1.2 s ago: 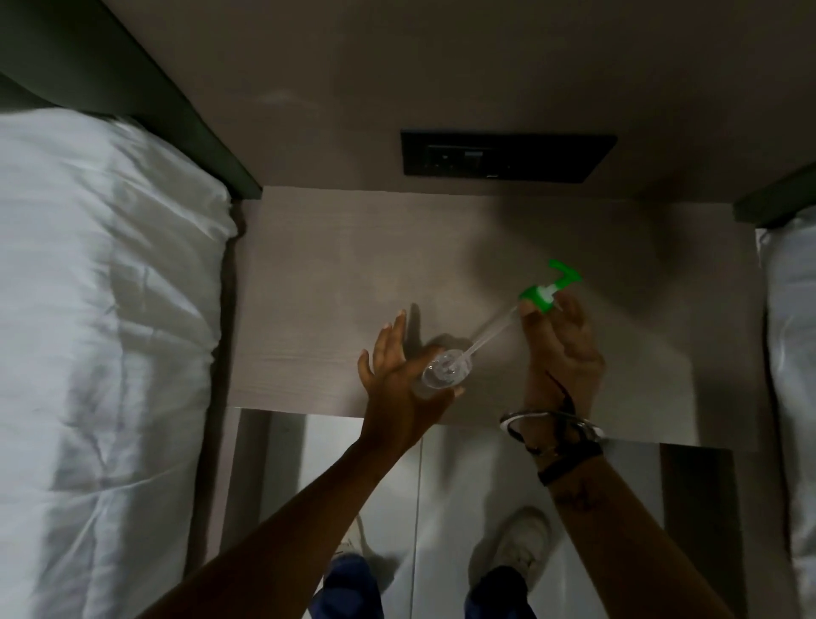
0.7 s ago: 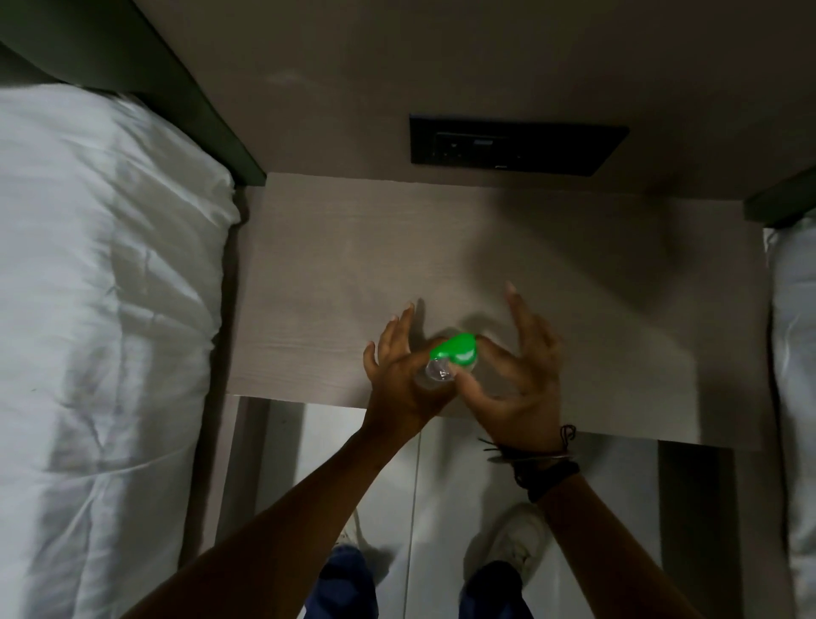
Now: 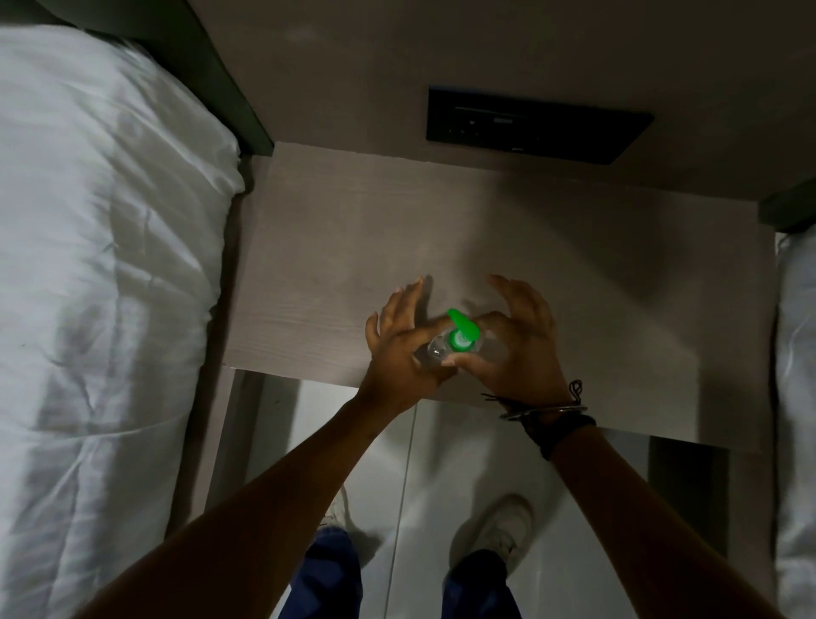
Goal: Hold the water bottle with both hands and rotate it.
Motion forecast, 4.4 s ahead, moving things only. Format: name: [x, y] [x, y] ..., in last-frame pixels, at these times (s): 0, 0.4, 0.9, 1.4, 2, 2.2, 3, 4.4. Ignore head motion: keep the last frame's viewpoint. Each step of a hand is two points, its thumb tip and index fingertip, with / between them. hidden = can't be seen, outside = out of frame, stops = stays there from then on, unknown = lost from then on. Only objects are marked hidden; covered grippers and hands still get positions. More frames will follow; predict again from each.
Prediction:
left hand: [465, 364]/[448, 327] [472, 355]/[461, 308] [469, 357]/[461, 321] [466, 341]/[460, 303] [465, 351]/[455, 337] [469, 358]/[457, 340] [476, 347]/[461, 308] [474, 344]/[458, 310]
right hand: [444, 362]/[465, 318] [434, 362]/[457, 321] [433, 362]/[447, 314] [436, 360]/[461, 321] [431, 365]/[459, 332] [443, 367]/[457, 329] [444, 354]/[471, 315] [466, 328]/[482, 362]

